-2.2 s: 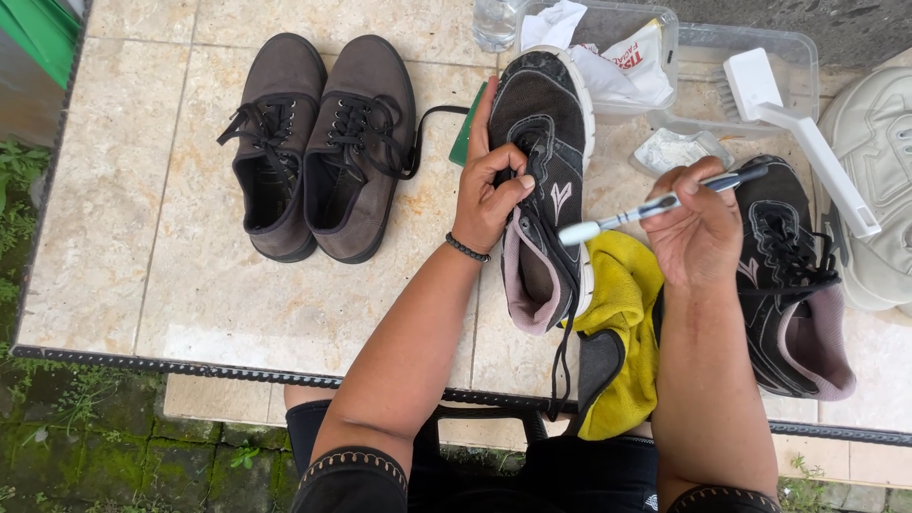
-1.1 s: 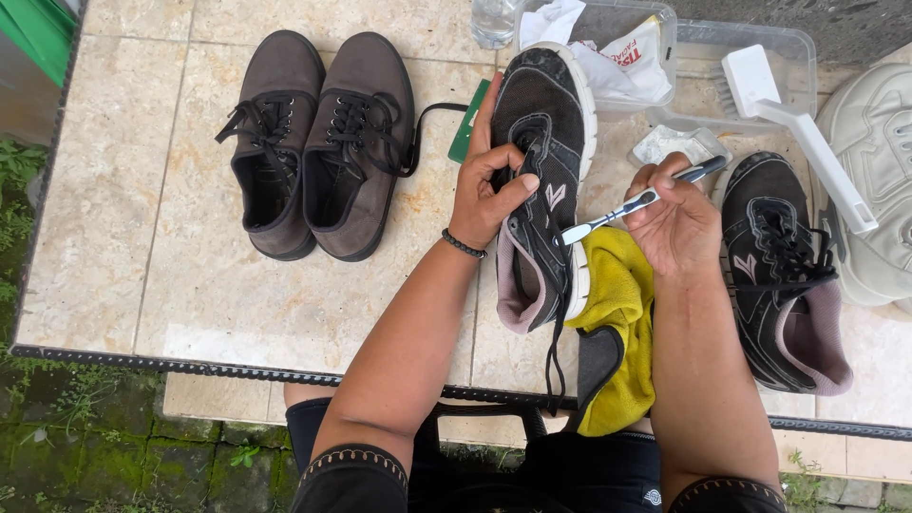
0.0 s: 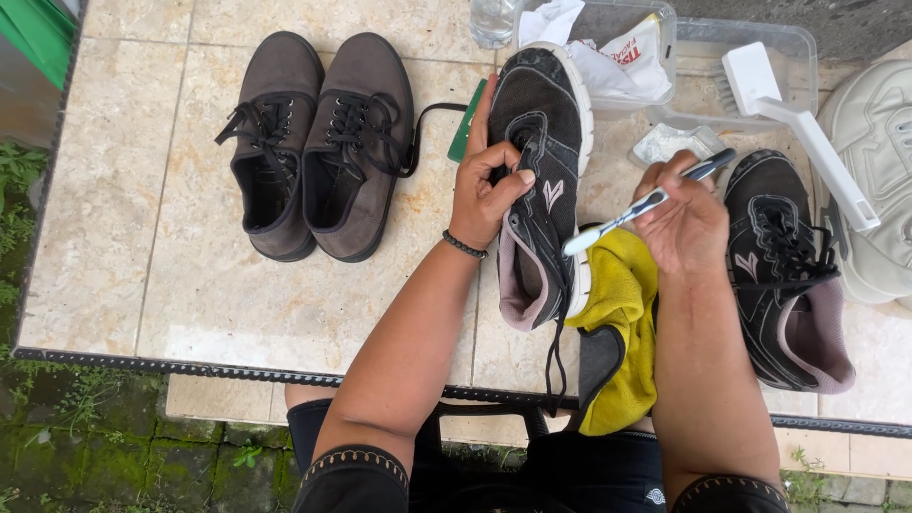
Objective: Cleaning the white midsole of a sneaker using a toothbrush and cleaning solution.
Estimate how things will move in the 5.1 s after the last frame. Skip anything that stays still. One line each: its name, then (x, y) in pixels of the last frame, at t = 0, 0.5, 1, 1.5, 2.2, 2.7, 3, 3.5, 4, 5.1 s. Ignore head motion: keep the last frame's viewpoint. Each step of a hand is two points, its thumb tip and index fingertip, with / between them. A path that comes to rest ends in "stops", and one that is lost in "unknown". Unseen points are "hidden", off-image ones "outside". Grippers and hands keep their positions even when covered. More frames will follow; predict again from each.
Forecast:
white and dark blue toothbrush: (650, 201) (642, 207) (654, 190) (655, 181) (664, 179) (679, 179) (662, 179) (672, 177) (658, 173) (649, 176)
right hand: (658, 179)/(669, 189) (653, 188)/(661, 195) (664, 170)/(678, 176) (667, 162)/(681, 166) (687, 162)/(702, 163) (705, 165)/(719, 158) (685, 164)/(705, 160) (698, 162)/(714, 162) (680, 161)/(691, 164) (671, 162)/(682, 160)

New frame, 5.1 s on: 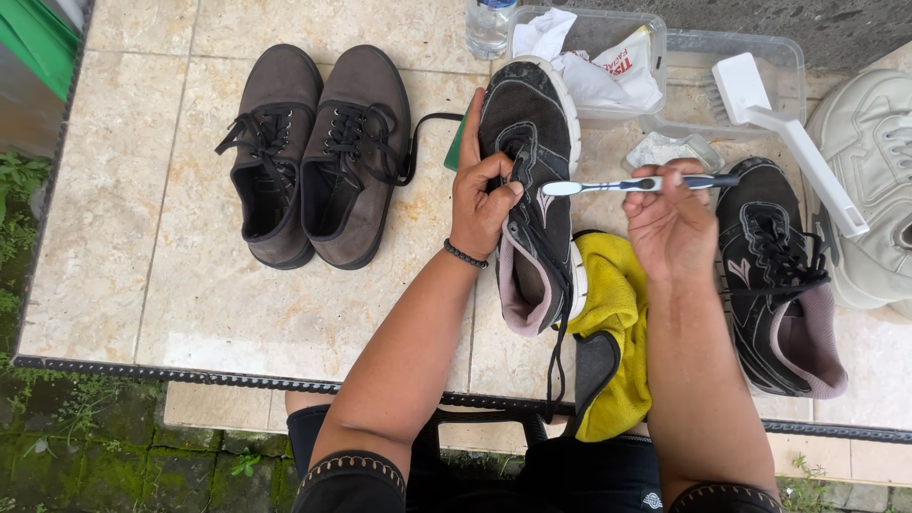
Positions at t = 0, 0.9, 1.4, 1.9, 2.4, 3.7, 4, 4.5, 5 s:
right hand: (662, 171)/(673, 168) (644, 175)/(651, 177) (673, 176)/(668, 170) (691, 175)/(684, 170) (674, 177)/(667, 174) (662, 176)/(660, 180) (660, 179)/(660, 181) (675, 174)/(694, 176) (662, 176)/(680, 176)

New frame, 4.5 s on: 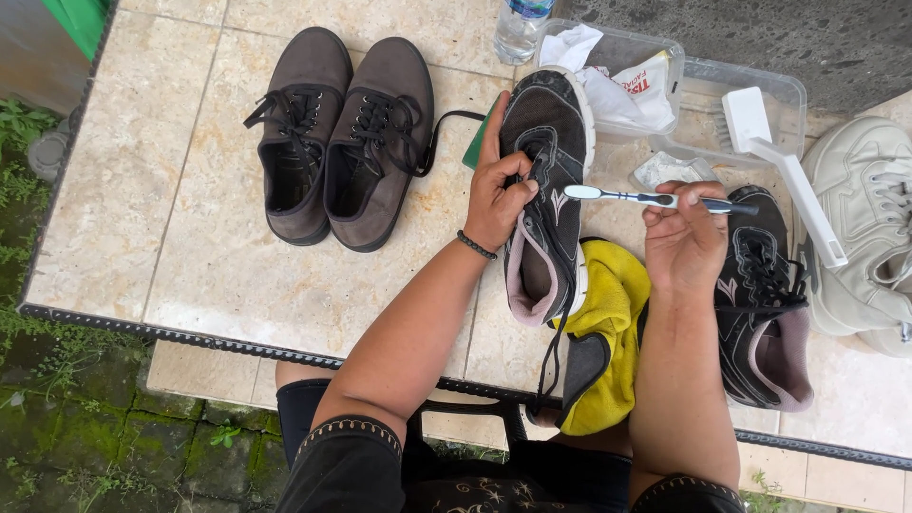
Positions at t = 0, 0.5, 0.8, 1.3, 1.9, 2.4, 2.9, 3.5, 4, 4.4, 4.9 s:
white and dark blue toothbrush: (661, 201) (654, 200) (658, 204) (635, 196) (641, 200) (643, 196) (656, 198) (658, 186) (656, 184) (661, 187) (651, 218)
right hand: (678, 195)/(696, 198) (667, 195)/(684, 197) (673, 198)/(691, 196) (651, 199)/(658, 197) (654, 197)/(665, 199) (658, 197)/(667, 196) (671, 196)/(683, 196) (678, 188)/(681, 189) (672, 184)/(675, 186) (693, 192)/(684, 185) (665, 204)/(669, 213)

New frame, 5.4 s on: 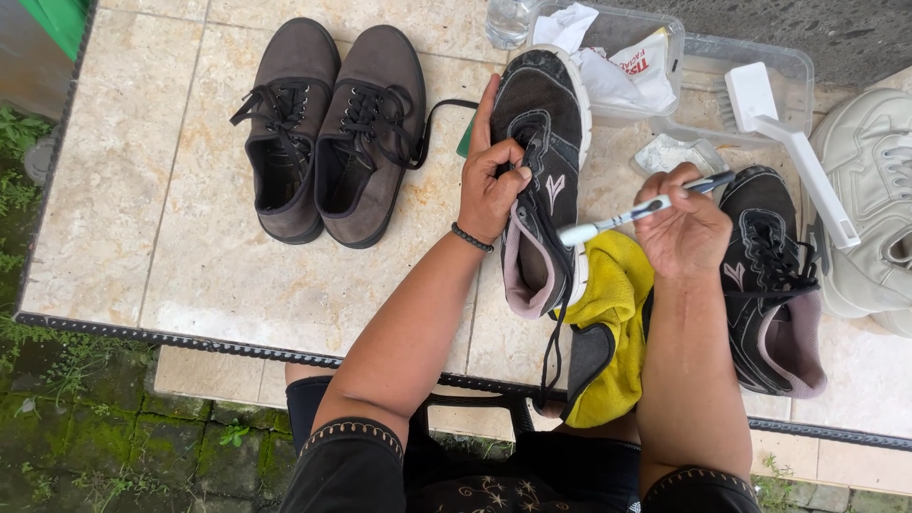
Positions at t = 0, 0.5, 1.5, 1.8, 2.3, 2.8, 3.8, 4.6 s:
white and dark blue toothbrush: (648, 208) (667, 220) (634, 230) (639, 225) (645, 220) (643, 219) (649, 212) (642, 215)
right hand: (668, 191)/(677, 186) (691, 207)/(705, 184) (641, 214)/(647, 218) (653, 209)/(657, 213) (660, 207)/(667, 212) (659, 203)/(666, 211) (675, 199)/(674, 198) (661, 201)/(670, 205)

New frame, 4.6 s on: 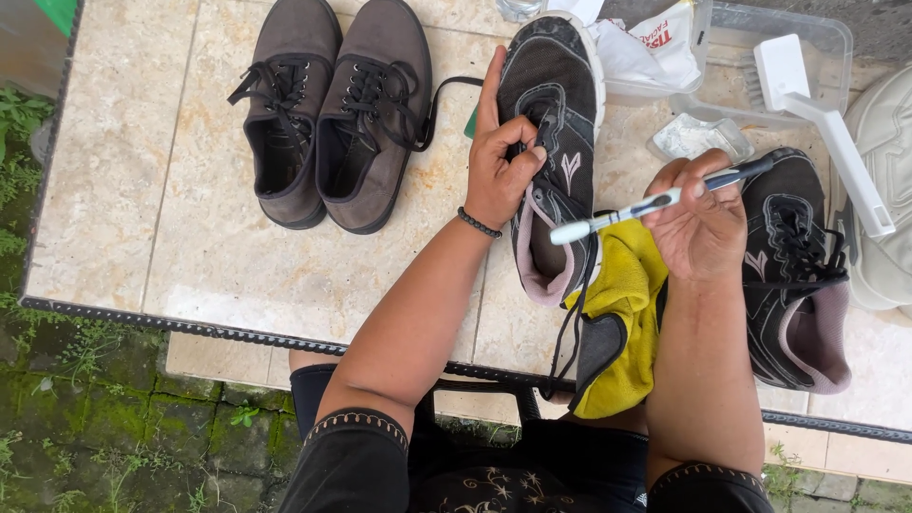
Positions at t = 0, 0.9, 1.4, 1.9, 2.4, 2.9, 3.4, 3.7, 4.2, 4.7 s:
white and dark blue toothbrush: (661, 200) (658, 210) (647, 227) (675, 209) (645, 231) (661, 222) (658, 226) (651, 225) (665, 217) (672, 180)
left hand: (542, 140)/(526, 161) (538, 142)/(522, 161) (535, 141)/(522, 161) (537, 142)/(522, 162) (537, 139)/(521, 162) (535, 139)/(523, 162) (534, 140)/(521, 162) (533, 138)/(521, 162) (544, 145)/(532, 165) (556, 149)/(563, 158)
right hand: (683, 185)/(692, 189) (668, 188)/(678, 195) (658, 211)/(663, 214) (703, 188)/(703, 183) (663, 212)/(674, 180) (681, 201)/(684, 202) (678, 208)/(676, 207) (674, 200)/(685, 174) (685, 197)/(687, 196) (708, 165)/(711, 163)

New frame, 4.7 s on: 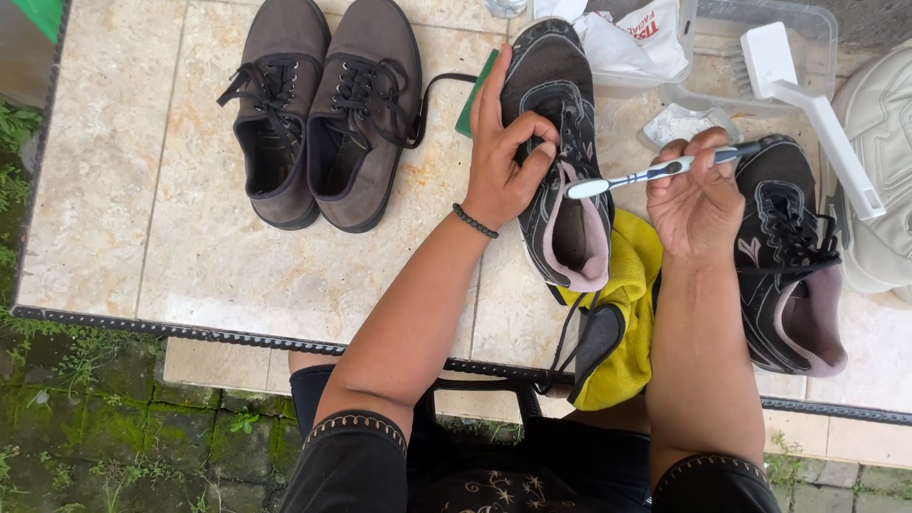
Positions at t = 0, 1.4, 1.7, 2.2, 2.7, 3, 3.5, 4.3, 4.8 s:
white and dark blue toothbrush: (664, 168) (643, 191) (641, 194) (655, 176) (649, 181) (645, 190) (657, 178) (647, 190) (643, 203)
left hand: (547, 141)/(555, 150) (554, 133)/(546, 153) (550, 133)/(546, 152) (550, 135)/(546, 152) (561, 146)/(567, 160) (569, 149)/(555, 170) (551, 149)/(556, 169) stops
right hand: (699, 152)/(702, 150) (662, 158)/(664, 182) (652, 178)/(662, 187) (684, 168)/(686, 165) (674, 170)/(680, 161) (662, 175)/(666, 174) (687, 166)/(685, 166) (660, 174)/(666, 177) (652, 188)/(660, 189)

